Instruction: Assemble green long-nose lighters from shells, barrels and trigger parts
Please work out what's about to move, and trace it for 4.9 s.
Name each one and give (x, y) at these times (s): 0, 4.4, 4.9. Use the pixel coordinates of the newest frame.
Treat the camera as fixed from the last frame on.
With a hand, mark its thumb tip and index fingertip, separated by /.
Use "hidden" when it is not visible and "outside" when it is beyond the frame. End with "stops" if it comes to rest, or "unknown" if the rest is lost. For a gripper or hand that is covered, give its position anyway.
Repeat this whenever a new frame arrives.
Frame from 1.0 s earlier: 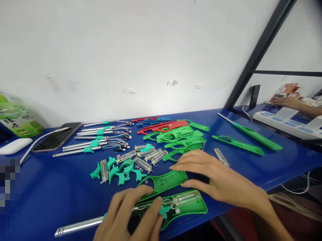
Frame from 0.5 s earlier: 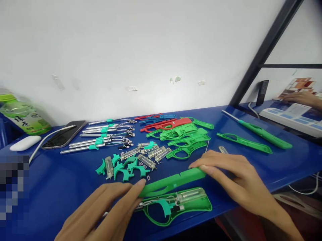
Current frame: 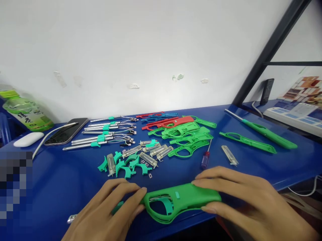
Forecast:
green lighter cover shell: (182, 199) (174, 196) hidden
green lighter body with metal barrel: (169, 210) (165, 192) (165, 195)
right hand: (203, 207)/(192, 188) (186, 194)/(182, 189) (189, 195)/(181, 183)

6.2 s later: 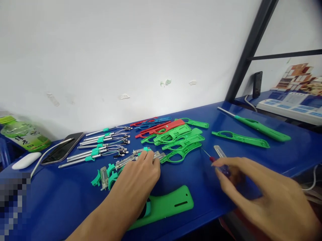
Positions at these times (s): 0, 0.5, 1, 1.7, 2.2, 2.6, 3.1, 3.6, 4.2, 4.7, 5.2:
green lighter body with metal barrel: (157, 208) (170, 203) (167, 204) (166, 206) (165, 206) (169, 208) stops
purple and red screwdriver: (215, 163) (239, 179) (231, 179) (232, 177) (234, 191) (224, 181) (207, 175) (202, 173) (208, 170) (207, 171) (203, 170)
left hand: (140, 171)/(151, 171) (153, 197)/(162, 208) (168, 196)/(179, 195) (172, 198)/(181, 202) (174, 195)/(185, 197) (180, 195)/(193, 190) (183, 192)/(194, 187) (184, 196)/(194, 188) (184, 190)/(191, 176) (187, 190)/(192, 182) (184, 190)/(192, 176)
right hand: (217, 175)/(215, 170) (257, 166)/(247, 166) (245, 168)/(244, 169) (248, 161)/(242, 165) (241, 191)/(241, 181) (242, 183)/(225, 170) (196, 173)/(192, 167) (191, 170)/(184, 166) (216, 168)/(199, 159) (208, 167)/(194, 162) (197, 167)/(187, 159)

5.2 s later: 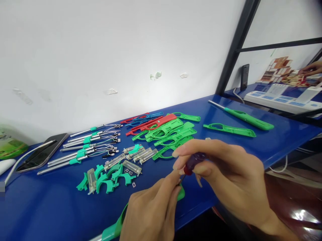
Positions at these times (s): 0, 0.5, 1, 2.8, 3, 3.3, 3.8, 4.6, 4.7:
purple and red screwdriver: (190, 167) (186, 167) (175, 175) (172, 167) (171, 169) (172, 174) (173, 176) (170, 179) (170, 178)
left hand: (175, 186)/(183, 172) (173, 193)/(181, 181) (170, 197)/(176, 186) unknown
right hand: (185, 163)/(174, 155) (177, 172)/(169, 150) (170, 184)/(156, 166) (168, 172)/(155, 154) (169, 171)/(155, 159) (175, 171)/(155, 159) (170, 179)/(161, 164) (173, 182)/(152, 165) (176, 177)/(156, 163)

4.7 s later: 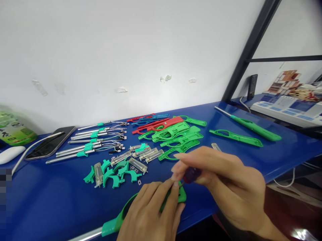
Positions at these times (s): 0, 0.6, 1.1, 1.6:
right hand: (191, 176)/(179, 159) (189, 173)/(174, 163) (191, 170)/(179, 159) (188, 170)/(179, 152)

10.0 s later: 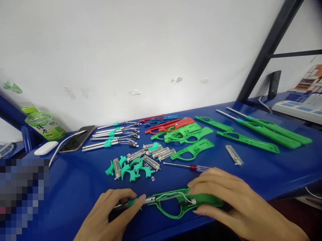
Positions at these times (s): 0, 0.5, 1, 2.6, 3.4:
right hand: (196, 210)/(190, 200) (196, 204)/(188, 200) (193, 206)/(188, 203) (195, 204)/(190, 204) (194, 201)/(193, 203)

